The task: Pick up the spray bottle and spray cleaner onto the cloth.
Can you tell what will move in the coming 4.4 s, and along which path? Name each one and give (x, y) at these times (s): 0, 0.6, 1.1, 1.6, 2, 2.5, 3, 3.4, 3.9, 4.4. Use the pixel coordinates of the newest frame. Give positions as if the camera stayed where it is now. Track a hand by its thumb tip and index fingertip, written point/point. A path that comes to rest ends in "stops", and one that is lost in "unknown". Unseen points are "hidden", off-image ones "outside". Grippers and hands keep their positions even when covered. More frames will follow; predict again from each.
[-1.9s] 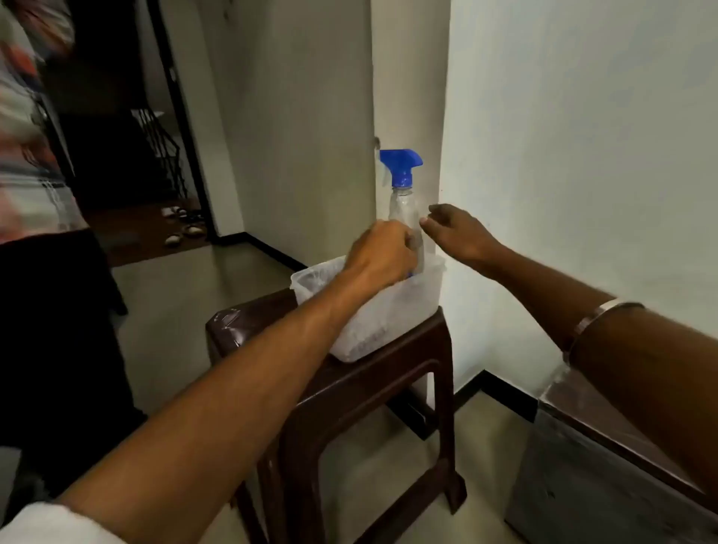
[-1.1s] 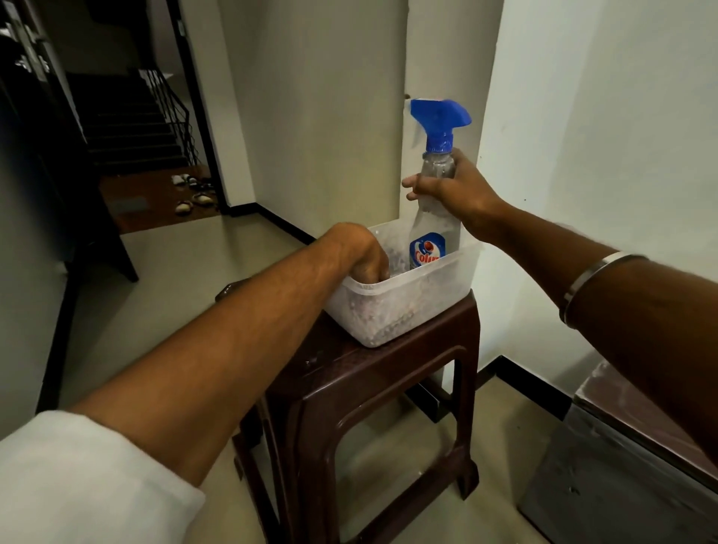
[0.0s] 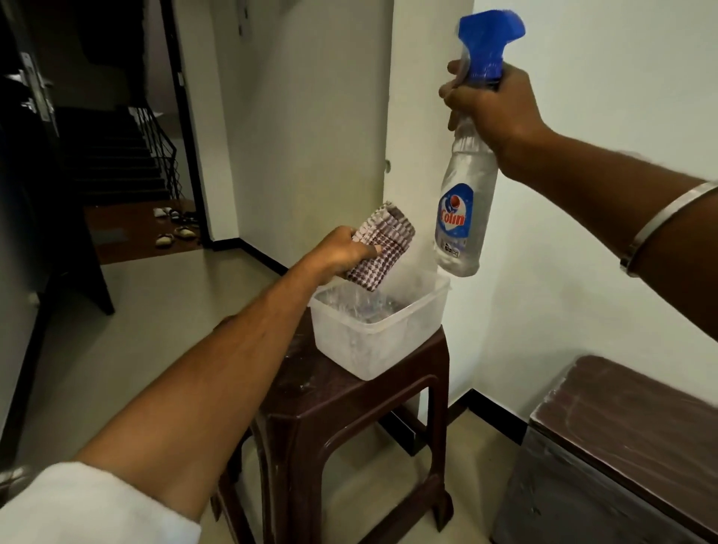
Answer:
clear spray bottle with blue nozzle: (472, 151) (466, 323) (457, 339) (480, 343) (466, 362) (489, 364) (466, 388) (484, 387) (472, 407) (481, 390)
checkered cloth: (378, 247) (400, 247) (400, 255) (405, 255) (406, 254) (406, 254) (406, 253) (405, 253) (401, 250) (399, 251)
left hand: (381, 249)/(376, 245) (388, 246)/(398, 241) (391, 251)/(396, 246) (392, 249)/(400, 244) (395, 250)/(402, 245) (394, 249)/(403, 244) (395, 249)/(404, 245) (393, 250)/(403, 243) (390, 248)/(398, 243) (388, 249)/(395, 244)
right hand: (448, 96)/(457, 75) (431, 246)/(433, 255) (424, 262)/(428, 273) (449, 261)/(453, 269) (427, 282)/(433, 294) (449, 284)/(456, 293) (419, 304)/(427, 314) (440, 302)/(449, 311) (424, 322)/(431, 329) (436, 305)/(443, 310)

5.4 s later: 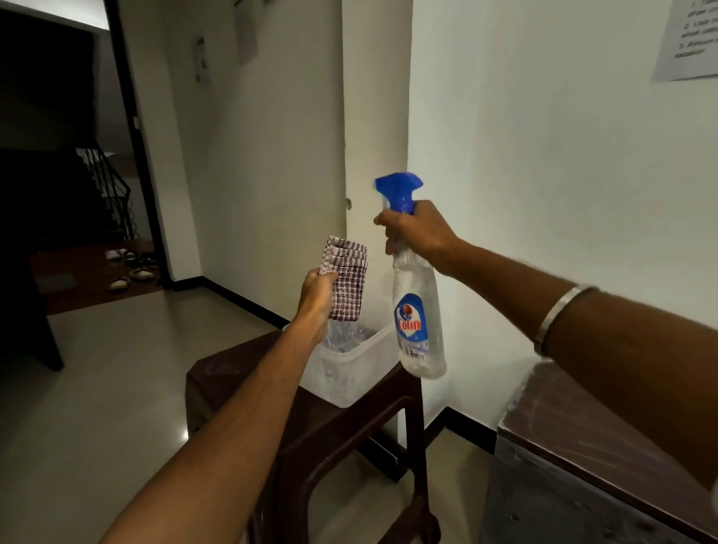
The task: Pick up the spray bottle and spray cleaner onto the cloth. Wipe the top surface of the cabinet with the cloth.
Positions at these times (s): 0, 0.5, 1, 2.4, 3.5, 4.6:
clear spray bottle with blue nozzle: (412, 277) (380, 219) (369, 286) (382, 291) hidden hidden
checkered cloth: (344, 278) (326, 286) (324, 286) (397, 281) outside outside
left hand: (332, 274)/(338, 270) (315, 280)/(317, 276) (314, 280)/(316, 276) (389, 276)/(409, 275) outside/(717, 396) outside
right hand: (379, 219)/(383, 222) (358, 164)/(364, 168) (346, 240)/(350, 247) (408, 265)/(396, 269) outside outside

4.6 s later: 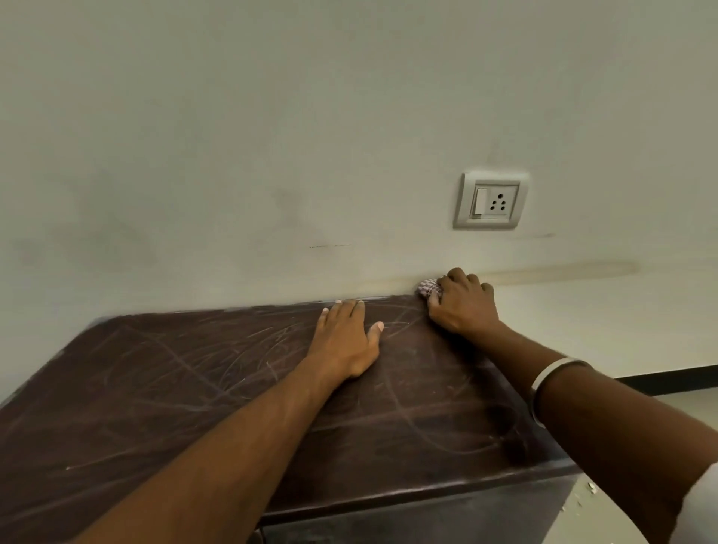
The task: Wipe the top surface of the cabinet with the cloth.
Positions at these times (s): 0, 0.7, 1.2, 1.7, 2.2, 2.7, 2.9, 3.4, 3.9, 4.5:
checkered cloth: (438, 292) (446, 297) (444, 299) (449, 300) (448, 305) (446, 317) (423, 327) (434, 338) (445, 360) (464, 384)
left hand: (380, 321)/(361, 298) (353, 347)/(335, 317) (353, 357)/(335, 327) (350, 361)/(332, 330) (349, 366)/(331, 335) (344, 376)/(323, 344) (343, 378)/(322, 344) (337, 394)/(314, 358) (326, 409)/(305, 369) (312, 418)/(288, 376)
right hand: (433, 292)/(441, 286) (438, 302)/(438, 284) (439, 304)/(435, 287) (440, 301)/(437, 288) (442, 307)/(435, 294) (443, 323)/(433, 304) (423, 340)/(406, 318) (435, 352)/(419, 326) (444, 382)/(427, 347) (460, 409)/(443, 369)

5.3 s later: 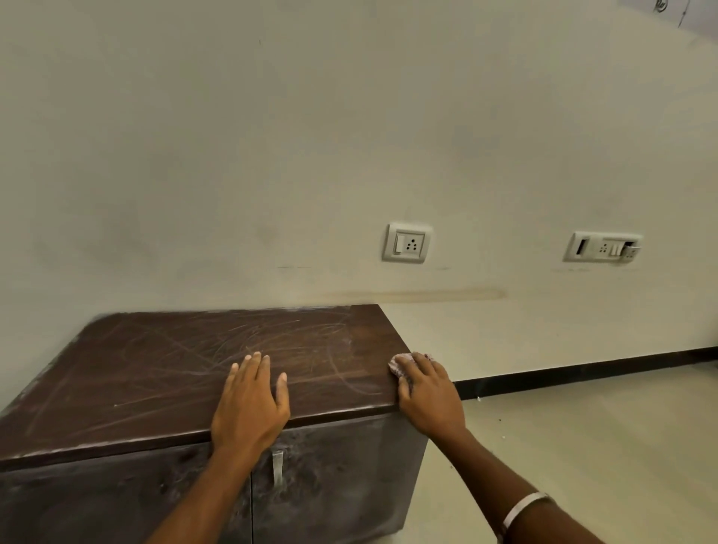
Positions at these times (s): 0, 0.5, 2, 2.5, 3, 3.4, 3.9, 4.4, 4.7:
checkered cloth: (406, 365) (342, 374) (341, 365) (338, 358) (348, 348) (353, 341) (338, 336) (323, 333) (349, 323)
left hand: (282, 373)/(265, 352) (281, 372)/(262, 349) (255, 372)/(237, 350) (258, 371)/(239, 350) stops
right hand: (402, 374)/(398, 352) (326, 384)/(323, 362) (335, 375)/(331, 355) (328, 368)/(326, 348) (337, 355)/(338, 337) (346, 347)/(346, 332) (331, 342)/(332, 327) (314, 341)/(314, 324) (344, 329)/(347, 313)

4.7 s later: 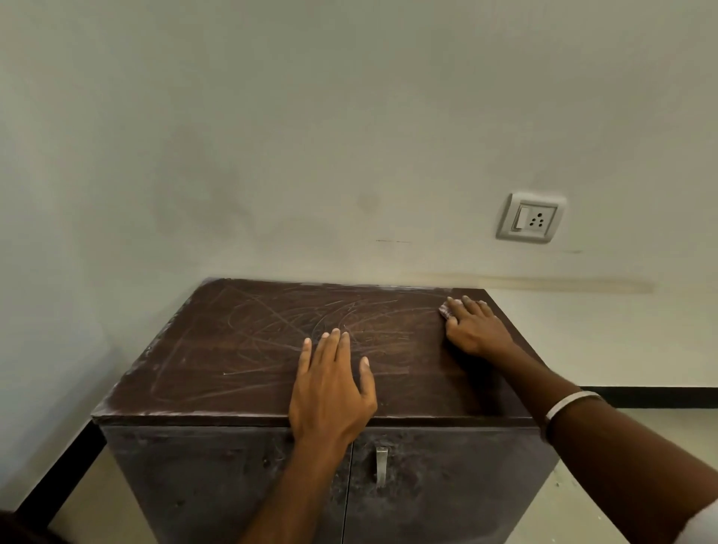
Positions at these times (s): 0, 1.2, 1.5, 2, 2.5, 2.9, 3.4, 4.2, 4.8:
checkered cloth: (455, 310) (439, 289) (414, 288) (418, 288) (410, 288) (392, 294) (391, 300) (427, 321) (413, 344)
right hand: (450, 316)/(451, 298) (436, 294)/(442, 280) (412, 293)/(414, 280) (415, 293)/(419, 280) (405, 289)/(409, 275) (387, 297)/(388, 282) (378, 310)/(382, 289) (421, 331)/(420, 307) (405, 359)/(402, 328)

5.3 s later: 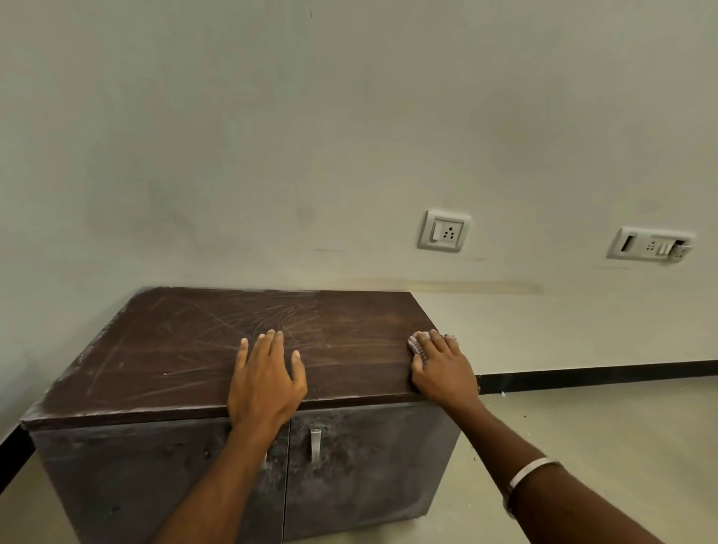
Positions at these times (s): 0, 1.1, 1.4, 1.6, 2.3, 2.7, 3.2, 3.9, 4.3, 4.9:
checkered cloth: (427, 344) (352, 357) (293, 362) (320, 358) (280, 354) (334, 342) (317, 338) (333, 348) (395, 341) (284, 327)
left hand: (295, 351)/(276, 329) (260, 355)/(245, 332) (234, 355)/(219, 332) (218, 354)/(202, 333) stops
right hand: (416, 354)/(416, 332) (331, 368)/(336, 341) (269, 378)/(277, 345) (299, 373)/(306, 342) (258, 371)/(265, 339) (314, 350)/(322, 326) (301, 348)/(305, 325) (314, 361)/(318, 336) (384, 349)/(390, 327) (274, 338)/(276, 315)

